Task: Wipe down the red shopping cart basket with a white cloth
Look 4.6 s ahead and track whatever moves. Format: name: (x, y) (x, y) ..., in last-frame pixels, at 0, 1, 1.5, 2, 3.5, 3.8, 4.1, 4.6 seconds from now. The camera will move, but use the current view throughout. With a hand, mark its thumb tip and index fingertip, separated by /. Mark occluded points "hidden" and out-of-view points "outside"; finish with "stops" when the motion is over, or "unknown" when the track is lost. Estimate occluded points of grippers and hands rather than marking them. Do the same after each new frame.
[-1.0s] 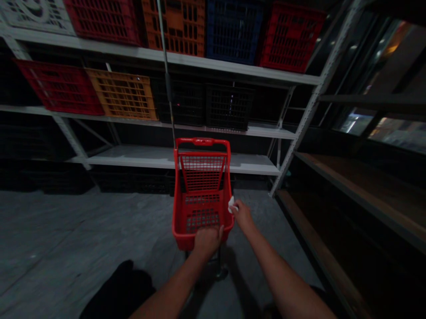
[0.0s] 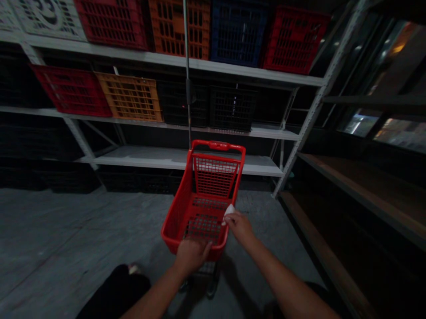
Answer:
red shopping cart: (205, 201) (222, 199) (222, 198) (216, 194) (214, 198) stops
white cloth: (229, 212) (229, 216) (243, 198) (219, 206) (253, 192) (275, 189) (261, 193) (260, 198)
left hand: (211, 242)/(206, 248) (206, 229)/(201, 236) (197, 226)/(192, 235) (208, 220)/(202, 221) (229, 198)/(221, 202) (226, 200)/(219, 204) (224, 201)/(216, 205) (221, 202)/(213, 206)
right hand: (227, 219)/(223, 221) (229, 221)/(224, 223) (244, 201)/(239, 201) (224, 208)/(219, 209) (260, 195)/(255, 194) (278, 193)/(278, 189) (255, 199)/(256, 191) (261, 200)/(258, 200)

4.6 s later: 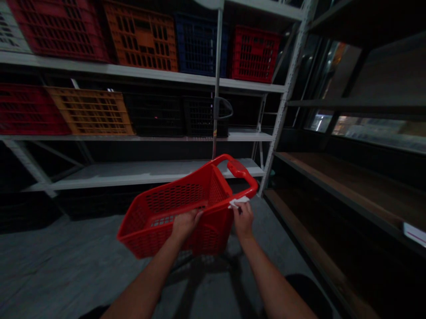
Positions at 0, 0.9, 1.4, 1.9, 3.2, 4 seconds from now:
red shopping cart: (192, 211) (188, 215) (183, 218) (181, 217) (178, 214) (178, 215)
white cloth: (238, 202) (230, 195) (240, 192) (241, 207) (227, 192) (226, 190)
left hand: (202, 213)/(195, 217) (197, 215)/(189, 220) (183, 220)/(177, 224) (221, 212)/(219, 209) (217, 210)/(213, 214) (205, 216)/(203, 220)
right hand: (239, 204)/(237, 204) (227, 198)/(224, 203) (244, 192)/(241, 194) (243, 211)/(242, 205) (231, 194)/(230, 199) (233, 193)/(225, 192)

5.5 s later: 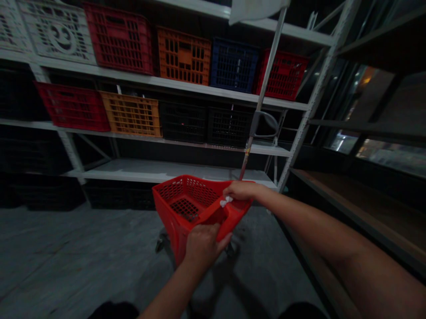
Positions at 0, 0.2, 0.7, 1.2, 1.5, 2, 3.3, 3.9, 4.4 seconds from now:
white cloth: (226, 201) (232, 194) (236, 208) (247, 211) (241, 213) (251, 189) (242, 202) (235, 209) (247, 197)
left hand: (228, 234)/(219, 228) (227, 234)/(218, 228) (221, 234)/(214, 225) (220, 235)/(213, 226) (219, 235)/(213, 226) (213, 236)/(209, 227) (186, 236)/(187, 225) (211, 216)/(203, 204) (204, 211)/(194, 203)
right hand: (230, 196)/(228, 202) (238, 190)/(236, 194) (243, 223)/(232, 214) (248, 214)/(246, 209) (242, 214)/(241, 211) (251, 189)/(248, 188) (246, 204)/(241, 202) (235, 224)/(227, 220) (251, 196)/(248, 197)

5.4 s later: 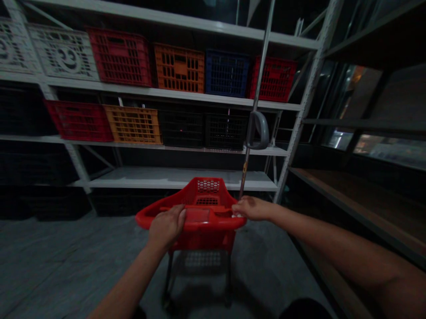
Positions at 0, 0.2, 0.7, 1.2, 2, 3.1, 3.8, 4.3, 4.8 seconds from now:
white cloth: (237, 214) (232, 212) (246, 219) (223, 221) (221, 213) (199, 226) (206, 228) (222, 213) (248, 210)
left hand: (185, 212)/(184, 206) (181, 210)/(181, 204) (171, 203)/(169, 193) (213, 227)/(205, 234) (198, 233)/(190, 232) (193, 221)/(184, 229) (187, 219)/(176, 228) (180, 222)/(169, 231) (178, 224)/(168, 233)
right hand: (239, 215)/(237, 216) (237, 211)/(238, 213) (254, 218)/(250, 217) (224, 227)/(220, 227) (221, 212)/(216, 211) (199, 235)/(194, 232) (207, 230)/(203, 227) (224, 214)/(221, 212) (249, 210)/(244, 208)

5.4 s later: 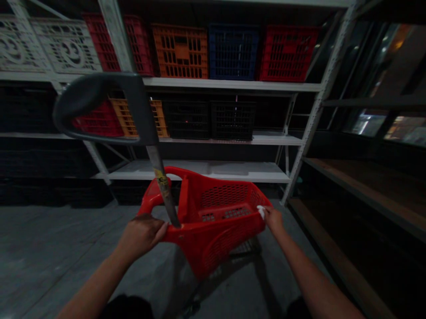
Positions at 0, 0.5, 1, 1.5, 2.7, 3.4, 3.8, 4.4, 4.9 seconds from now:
red shopping cart: (210, 217) (209, 220) (208, 223) (206, 227) (208, 229) (211, 233) (214, 230) (216, 224) (209, 227)
white cloth: (262, 211) (252, 222) (195, 231) (175, 202) (184, 184) (175, 228) (237, 234) (275, 223) (217, 272)
right hand: (264, 209)/(258, 207) (255, 219)/(250, 217) (197, 227)/(190, 227) (177, 203)/(172, 205) (185, 189)/(182, 190) (184, 233)/(176, 231) (248, 247)/(237, 241) (282, 235)/(276, 228) (224, 264)/(219, 261)

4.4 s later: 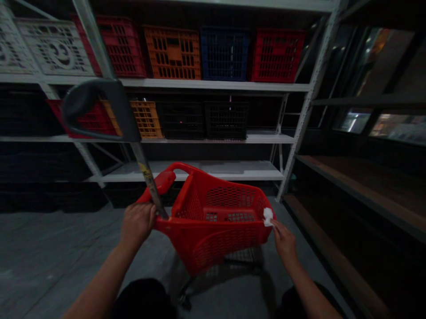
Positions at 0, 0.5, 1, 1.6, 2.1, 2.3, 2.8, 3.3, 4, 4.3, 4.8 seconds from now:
red shopping cart: (212, 220) (205, 221) (205, 221) (205, 221) (205, 221) (205, 221) (205, 221) (205, 221) (206, 217) stops
white cloth: (268, 217) (213, 263) (214, 270) (214, 270) (214, 264) (214, 261) (230, 267) (241, 229) (230, 227) (184, 228) (175, 227)
left hand: (156, 207)/(154, 210) (220, 271)/(217, 242) (220, 274)/(221, 270) (220, 274)/(220, 269) unknown
right hand: (274, 228)/(269, 221) (219, 256)/(215, 253) (226, 183)/(229, 186) (221, 185)/(223, 188) (214, 241)/(212, 241) (211, 278)/(215, 265) (237, 252)/(235, 252) (246, 234)/(240, 226) (231, 229)/(225, 225) (185, 217)/(179, 216) (176, 219)/(170, 218)

